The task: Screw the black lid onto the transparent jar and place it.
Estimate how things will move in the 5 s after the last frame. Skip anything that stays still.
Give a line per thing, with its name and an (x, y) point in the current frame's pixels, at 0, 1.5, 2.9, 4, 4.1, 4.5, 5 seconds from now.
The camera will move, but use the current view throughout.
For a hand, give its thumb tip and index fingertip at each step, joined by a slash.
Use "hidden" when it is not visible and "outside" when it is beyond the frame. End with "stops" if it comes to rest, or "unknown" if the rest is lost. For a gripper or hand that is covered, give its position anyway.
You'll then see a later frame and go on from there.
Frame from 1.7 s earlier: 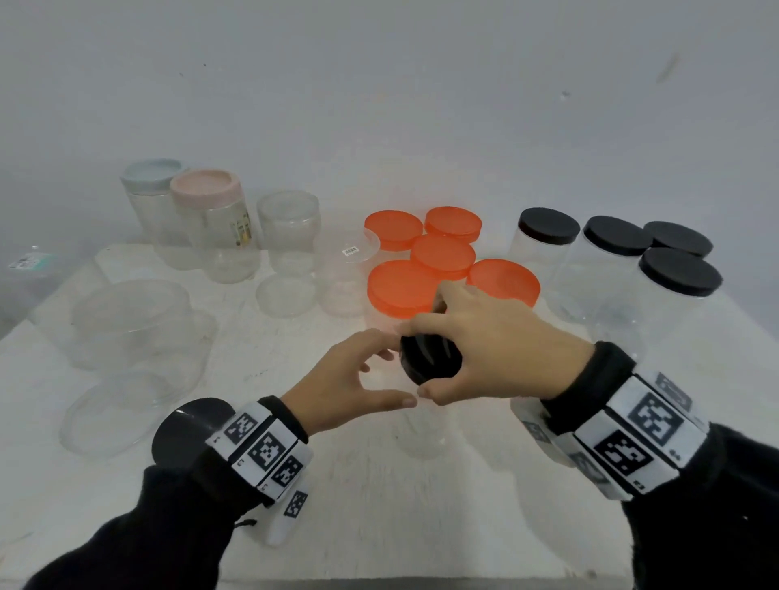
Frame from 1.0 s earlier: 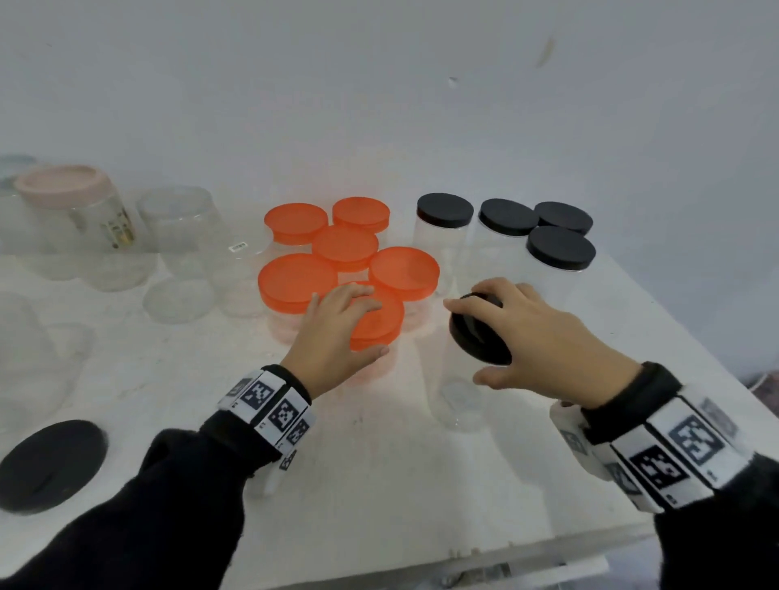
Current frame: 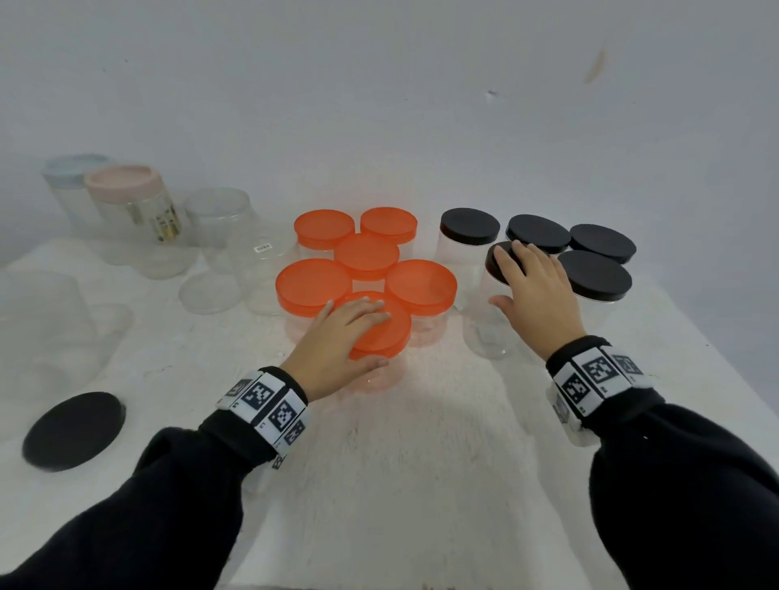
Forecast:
black lid: (74, 431) (127, 421) outside outside outside outside outside
tall clear jar: outside outside outside outside outside outside (89, 250)
left hand: (389, 358)/(392, 309) (164, 439)/(155, 374) outside outside outside outside outside
right hand: (497, 311)/(503, 263) (332, 366)/(343, 321) outside outside outside (64, 246)/(111, 171) (151, 329)/(211, 264)

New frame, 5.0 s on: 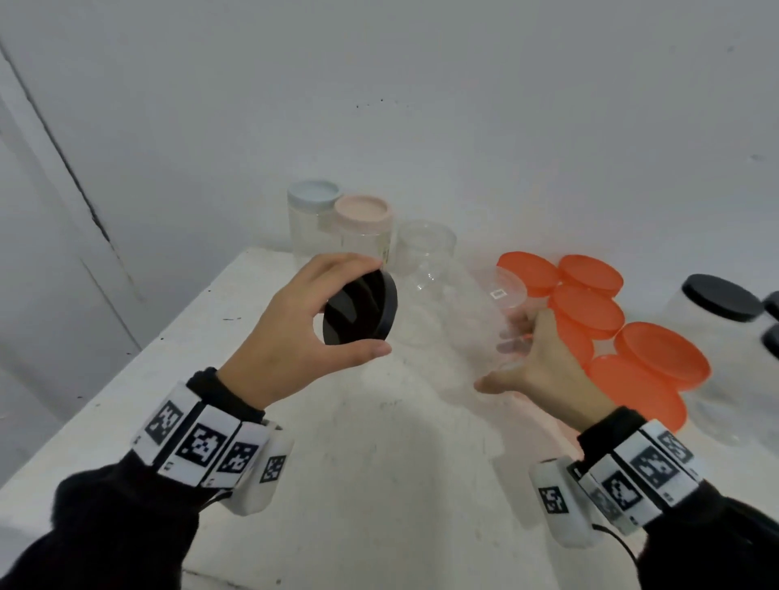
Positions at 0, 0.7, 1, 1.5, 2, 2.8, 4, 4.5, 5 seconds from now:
black lid: (359, 308) (437, 320) (449, 326) (474, 343) (516, 363) (521, 361) (503, 367) stops
tall clear jar: (469, 310) (493, 366) (495, 382) (513, 397) (509, 402) (500, 410) (484, 413) (488, 416) (489, 418)
left hand: (388, 343)/(382, 262) (466, 354)/(461, 280) (477, 359)/(471, 284) (503, 375)/(500, 304) (535, 397)/(551, 335) (533, 417)/(502, 282) (513, 417)/(503, 351) (522, 418)/(510, 346) (522, 420)/(512, 353)
right hand: (470, 383)/(504, 319) (483, 432)/(501, 375) (491, 443)/(504, 376) (510, 436)/(528, 367) (506, 433)/(522, 360) (549, 427)/(568, 308) (520, 408)/(460, 349) (521, 415)/(460, 357) (510, 412)/(464, 346)

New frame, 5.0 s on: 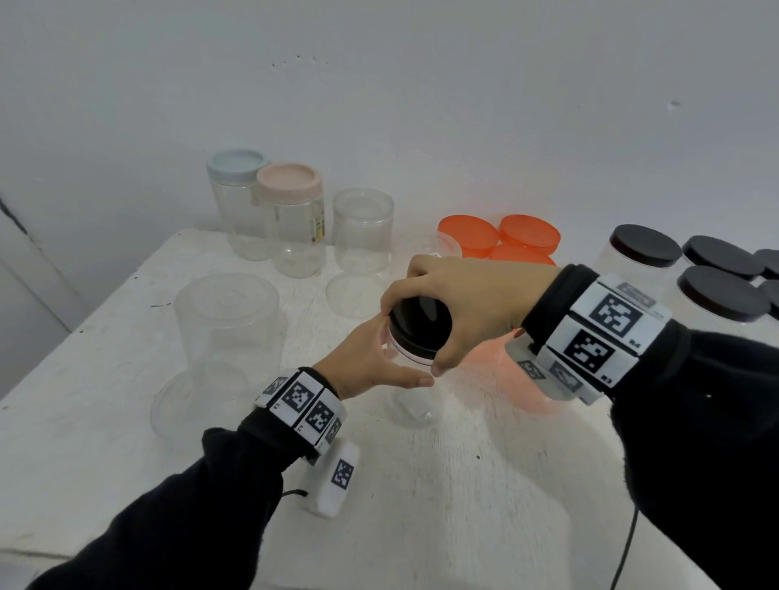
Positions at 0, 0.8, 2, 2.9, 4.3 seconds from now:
right hand: (422, 371)/(380, 310) (408, 369)/(379, 307) (415, 377)/(383, 317) (439, 385)/(377, 319) (412, 381)/(381, 318)

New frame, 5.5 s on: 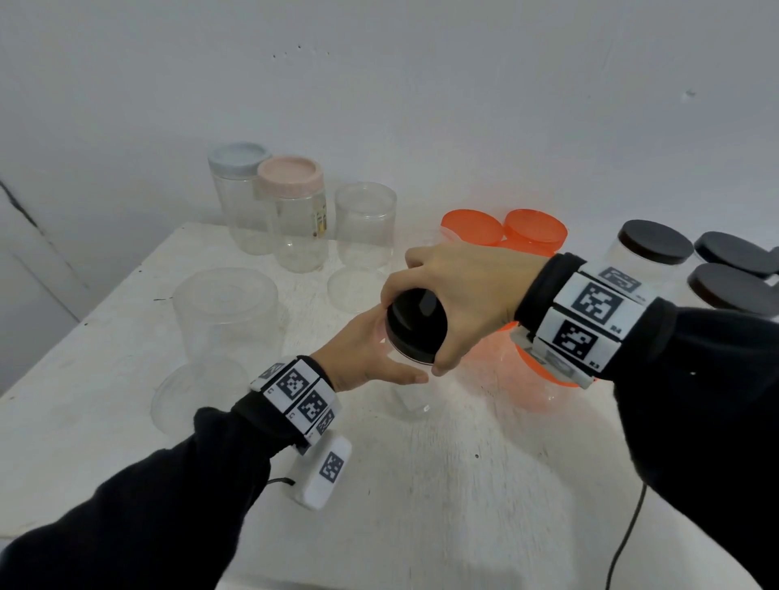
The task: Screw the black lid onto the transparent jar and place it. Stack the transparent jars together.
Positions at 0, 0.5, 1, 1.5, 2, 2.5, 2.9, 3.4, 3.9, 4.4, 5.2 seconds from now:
black lid: (417, 324) (427, 330) (569, 381) (743, 377) (718, 324) (720, 330) (751, 332) hidden hidden hidden hidden
tall clear jar: (414, 375) (416, 377) (507, 416) (642, 408) (626, 359) (630, 363) (643, 380) stops
wide clear jar: (229, 320) (229, 320) (229, 320) (229, 320) (229, 320) (229, 320) (229, 320) (229, 320) (268, 276) (288, 305) (282, 311)
clear lid: (197, 397) (197, 397) (197, 397) (197, 397) (197, 397) (197, 397) (197, 397) (197, 397) (216, 399) (218, 394) (184, 344)
left hand: (432, 375)/(431, 308) (437, 377)/(433, 311) (498, 402)/(497, 353) (559, 359)/(559, 317) (591, 378)/(571, 329) (570, 369)/(552, 335) (364, 389)/(364, 388) (202, 429)/(176, 355) (210, 441)/(204, 344) (220, 436)/(242, 352) (200, 378)/(186, 304)
right hand: (426, 371)/(383, 308) (432, 372)/(381, 304) (549, 424)/(489, 340) (684, 424)/(670, 322) (660, 384)/(670, 312) (653, 373)/(667, 314) (472, 347)/(463, 288) (214, 347)/(219, 253) (244, 329)/(231, 226) (296, 345)/(306, 256) (271, 357)/(308, 285)

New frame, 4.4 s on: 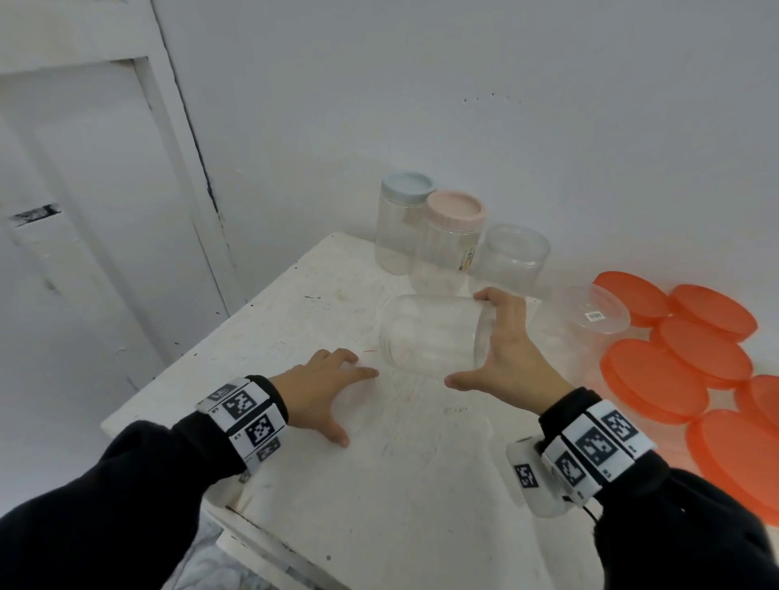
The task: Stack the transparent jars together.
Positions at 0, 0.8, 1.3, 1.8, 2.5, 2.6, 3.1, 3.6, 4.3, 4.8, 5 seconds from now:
wide clear jar: (436, 335) (426, 338) (431, 346) (475, 364) (467, 384) (464, 384) (447, 377) (442, 382) (440, 385) (443, 382) (438, 375)
clear lid: (347, 399) (333, 346) (328, 302) (421, 324) (467, 370) (464, 372) (449, 364) (444, 368) (442, 370) (445, 368) (441, 360)
left hand: (351, 442)/(379, 367) (350, 384)/(347, 311) (350, 328)/(334, 270) (439, 362)/(444, 290) (480, 418)/(497, 350) (468, 435)/(496, 336) (449, 419)/(450, 331) (444, 419)/(457, 343) (446, 421)/(455, 342) (449, 424)/(456, 338) (440, 419)/(436, 332)
right hand: (444, 378)/(471, 294) (420, 384)/(459, 320) (430, 388)/(472, 327) (456, 417)/(498, 343) (444, 428)/(477, 348) (444, 443)/(479, 348) (445, 419)/(431, 315) (478, 413)/(408, 346) (434, 413)/(399, 337) (432, 407)/(416, 334) (442, 401)/(434, 357)

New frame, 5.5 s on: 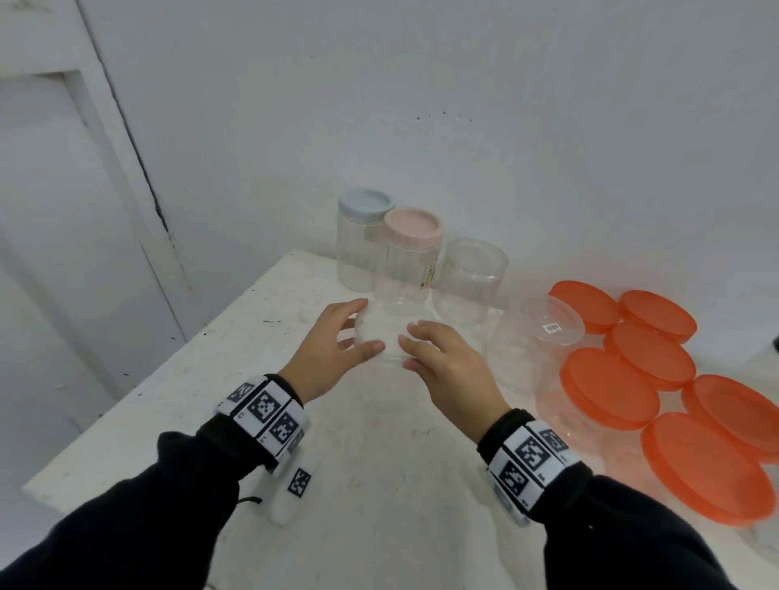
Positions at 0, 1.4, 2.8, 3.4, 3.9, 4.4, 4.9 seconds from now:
wide clear jar: (389, 338) (388, 315) (398, 317) stops
clear lid: (389, 321) (389, 287) (397, 291) stops
clear jar with small sticker: (534, 342) (528, 343) (580, 311) (558, 361) (486, 407) (472, 415) (489, 429)
small clear lid: (457, 343) (457, 343) (464, 384) (467, 420) (389, 406) (378, 378) (459, 381)
left hand: (381, 338)/(366, 297) (380, 294)/(362, 266) (478, 421)/(477, 359) (469, 455)/(471, 384) (400, 439)/(396, 363) (396, 410)/(378, 334) (476, 429)/(459, 332)
right hand: (407, 360)/(403, 348) (510, 339)/(543, 293) (563, 354)/(614, 266) (539, 412)/(588, 326) (475, 443)/(510, 375) (462, 469)/(489, 382) (476, 469)/(498, 389)

